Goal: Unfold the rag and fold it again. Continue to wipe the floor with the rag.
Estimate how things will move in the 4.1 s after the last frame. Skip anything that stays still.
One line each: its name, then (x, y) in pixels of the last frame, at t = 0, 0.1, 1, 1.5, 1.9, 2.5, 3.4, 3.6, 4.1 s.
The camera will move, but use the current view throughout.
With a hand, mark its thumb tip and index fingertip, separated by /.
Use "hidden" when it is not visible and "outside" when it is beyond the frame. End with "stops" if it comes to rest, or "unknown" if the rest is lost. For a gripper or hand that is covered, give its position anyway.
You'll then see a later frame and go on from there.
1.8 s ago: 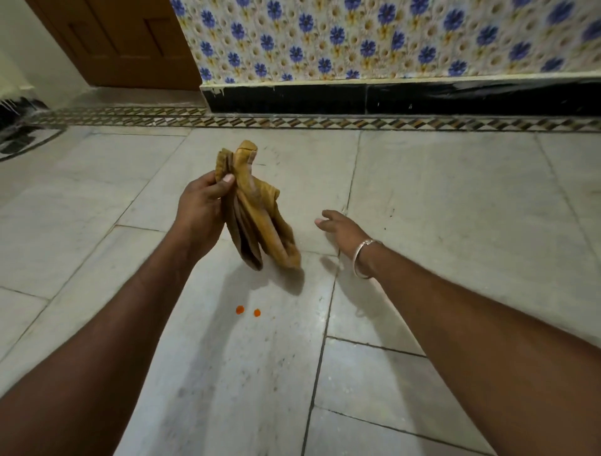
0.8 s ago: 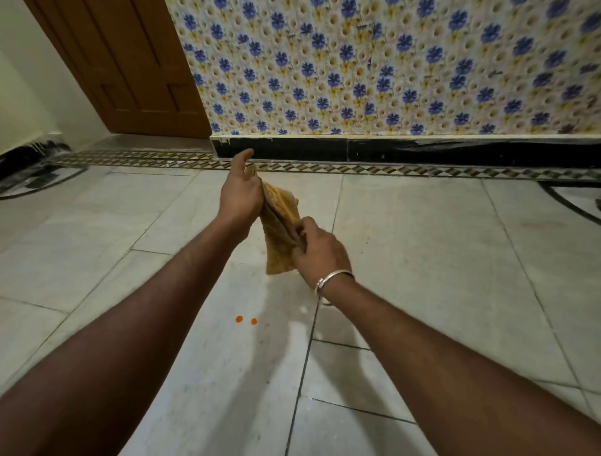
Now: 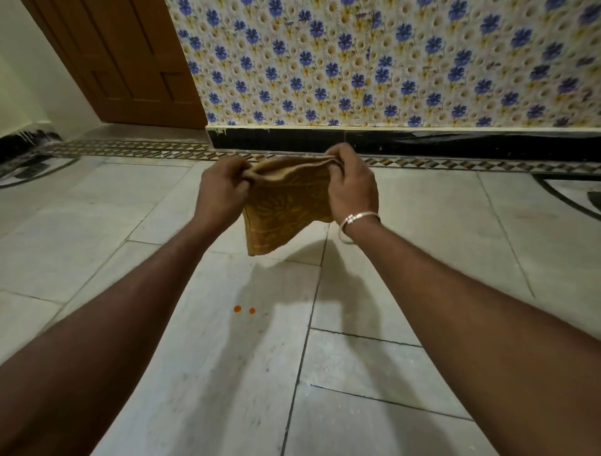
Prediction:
yellow patterned rag: (287, 199) (289, 223) (310, 283) (279, 282) (281, 276) (256, 312) (261, 291) (220, 323) (277, 315)
left hand: (245, 176)/(254, 171) (258, 222)/(263, 225) (288, 300)/(286, 286) (240, 237)/(248, 241) (299, 310)/(305, 272) (251, 321)/(256, 294) (281, 294)/(269, 271) (243, 314)/(221, 297) (304, 315)/(285, 292)
right hand: (335, 164)/(325, 157) (330, 205)/(320, 202) (336, 305)/(344, 281) (284, 240)/(282, 260) (323, 285)/(321, 285) (307, 289)/(314, 276) (317, 292)/(323, 268) (322, 294)/(328, 270) (322, 297)/(328, 273)

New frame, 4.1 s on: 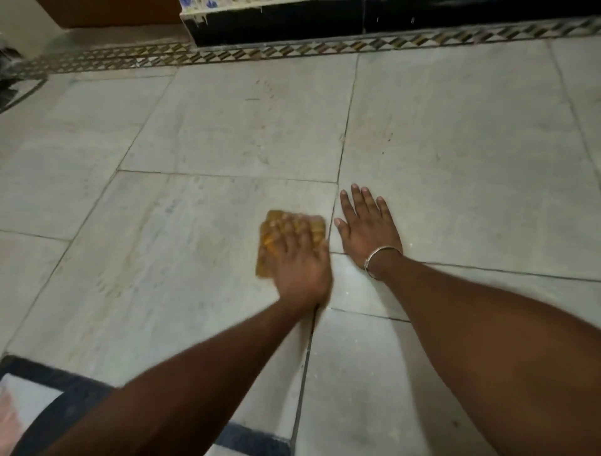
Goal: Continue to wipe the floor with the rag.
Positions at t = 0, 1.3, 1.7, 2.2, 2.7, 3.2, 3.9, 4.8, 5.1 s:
yellow patterned rag: (290, 241) (299, 166) (308, 162) (258, 178) (297, 124) (281, 180) (262, 266) (255, 276) (300, 284)
left hand: (320, 239)/(297, 215) (326, 157)/(317, 136) (335, 156)/(325, 140) (278, 168)/(271, 164) (318, 122)/(309, 106) (304, 185)/(297, 164) (297, 272)/(281, 239) (275, 293)/(276, 257) (286, 252)/(295, 244)
right hand: (340, 218)/(346, 190) (353, 162)/(363, 139) (363, 178)/(372, 162) (367, 166)/(376, 144) (343, 161)/(356, 145) (333, 178)/(348, 161) (337, 246)/(350, 223) (334, 277)/(351, 248) (337, 248)/(348, 232)

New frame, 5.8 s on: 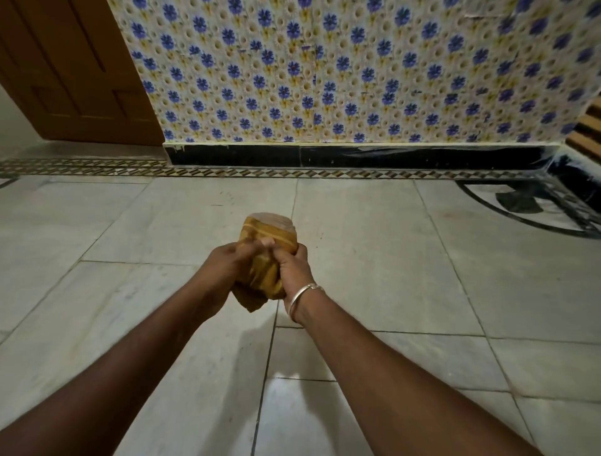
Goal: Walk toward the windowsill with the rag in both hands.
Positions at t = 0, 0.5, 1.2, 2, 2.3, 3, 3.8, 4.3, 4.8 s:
yellow patterned rag: (265, 259) (287, 216) outside hidden hidden outside outside outside outside
left hand: (268, 237)/(270, 247) (281, 207)/(283, 204) outside unknown
right hand: (266, 239)/(279, 244) (296, 198)/(311, 196) outside unknown

